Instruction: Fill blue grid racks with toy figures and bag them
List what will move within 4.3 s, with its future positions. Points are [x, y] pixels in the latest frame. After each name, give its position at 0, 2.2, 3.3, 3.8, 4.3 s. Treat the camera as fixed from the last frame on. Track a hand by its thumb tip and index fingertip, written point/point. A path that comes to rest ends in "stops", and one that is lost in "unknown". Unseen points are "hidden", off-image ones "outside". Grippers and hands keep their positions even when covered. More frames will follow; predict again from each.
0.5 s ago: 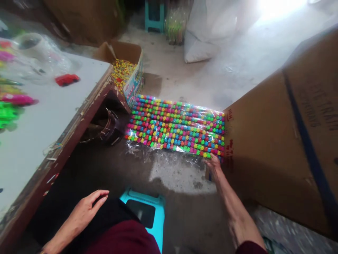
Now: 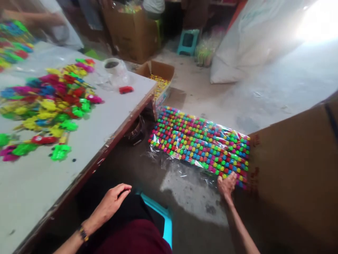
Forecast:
heap of colorful toy figures on sticks: [48, 102] [48, 102] [48, 102] [95, 121] [75, 126]
left hand: [129, 189]/[132, 189] [43, 237]/[60, 227] outside unknown
right hand: [218, 172]/[227, 167] [130, 172]/[130, 173] [48, 96]/[53, 88] [67, 63]/[81, 67] [55, 77]/[63, 81]

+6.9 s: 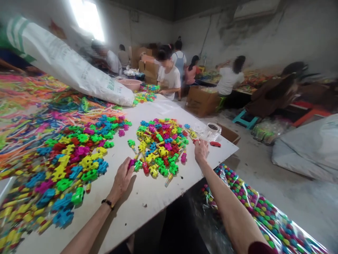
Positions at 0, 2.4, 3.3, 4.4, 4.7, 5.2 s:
blue plastic grid rack: hidden outside [129, 209] [132, 196] [131, 200] [131, 203]
magenta toy figure: hidden hidden [122, 159] [124, 170] [135, 169] [116, 174]
left hand: [133, 166]/[132, 158] outside [133, 245]/[130, 217] [131, 229]/[136, 210] [136, 230]/[130, 205] [136, 234]/[129, 208]

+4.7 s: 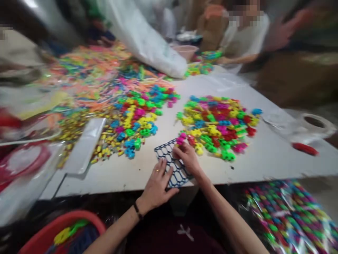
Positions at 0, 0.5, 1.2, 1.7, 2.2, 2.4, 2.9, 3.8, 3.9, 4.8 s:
magenta toy figure: [182, 140] [164, 139] [154, 143] [154, 143] [153, 143] [154, 143] [154, 143] hidden hidden hidden
yellow toy figure: hidden hidden hidden [180, 132] [163, 143] [164, 136] [160, 141] stops
red toy figure: hidden hidden hidden hidden hidden [186, 140] [186, 140] [188, 143] [178, 133] [175, 146]
left hand: [175, 188]/[172, 167] [175, 190]/[171, 169] [168, 182]/[166, 165] [157, 148]/[155, 152] [158, 149]/[154, 153] [157, 148]/[154, 153] [158, 151]/[155, 146] [161, 136]/[166, 139] [161, 137]/[166, 139] [163, 145]/[169, 140]
right hand: [171, 147]/[175, 150] [156, 147]/[158, 147] [179, 137]/[176, 131] [186, 134]/[185, 137] [171, 143]/[171, 145] [164, 144]/[168, 145] [159, 146]/[159, 146] [185, 135]/[188, 136] [185, 137]/[187, 137] [179, 147]/[178, 143]

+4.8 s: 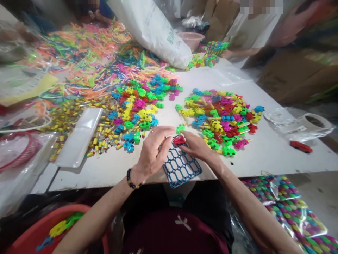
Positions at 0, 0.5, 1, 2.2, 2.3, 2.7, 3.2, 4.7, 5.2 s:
red toy figure: [179, 140] [182, 155] [184, 157] [184, 173] [184, 173] [178, 170] [187, 166] [190, 183] [115, 179]
small yellow tube: hidden [193, 156] [199, 159] [189, 169] [189, 169] [188, 173] [192, 165] hidden hidden
left hand: [171, 139]/[177, 135] [188, 154]/[183, 153] [182, 153]/[181, 152] [186, 171]/[185, 166] [185, 170]/[185, 167] [190, 174]/[186, 172] [186, 164]/[186, 162] [191, 177]/[188, 176] [118, 173]/[121, 171]
right hand: [183, 142]/[181, 137] [184, 160]/[188, 158] [194, 160]/[190, 160] [188, 169]/[189, 175] [188, 170]/[189, 175] [185, 175]/[184, 181] [192, 164]/[189, 166] unknown

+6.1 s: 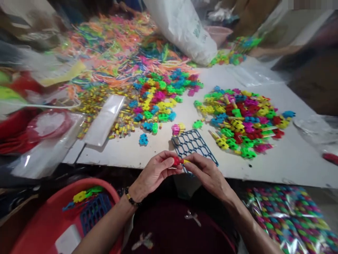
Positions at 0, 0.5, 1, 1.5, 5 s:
red toy figure: [176, 162] [195, 165] [198, 163] [197, 163] hidden
small yellow tube: [186, 162] [201, 165] [205, 165] [203, 165] hidden
left hand: [177, 158]/[177, 156] [197, 160]/[195, 160] [200, 159]/[197, 160] [200, 159]/[196, 161] unknown
right hand: [184, 161]/[183, 166] [199, 164]/[197, 168] [203, 166]/[201, 165] [203, 166]/[201, 167] unknown

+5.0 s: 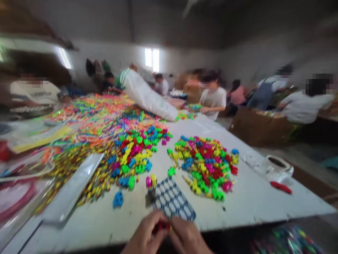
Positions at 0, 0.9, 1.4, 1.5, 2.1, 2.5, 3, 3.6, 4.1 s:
blue plastic grid rack: [171, 200] [171, 200] [169, 210] [168, 211] [167, 210] [167, 212] [166, 206] [168, 208] [168, 208]
red toy figure: hidden [172, 186] [171, 182] [172, 185] [164, 177] [161, 180] [159, 179] [160, 182] [161, 184]

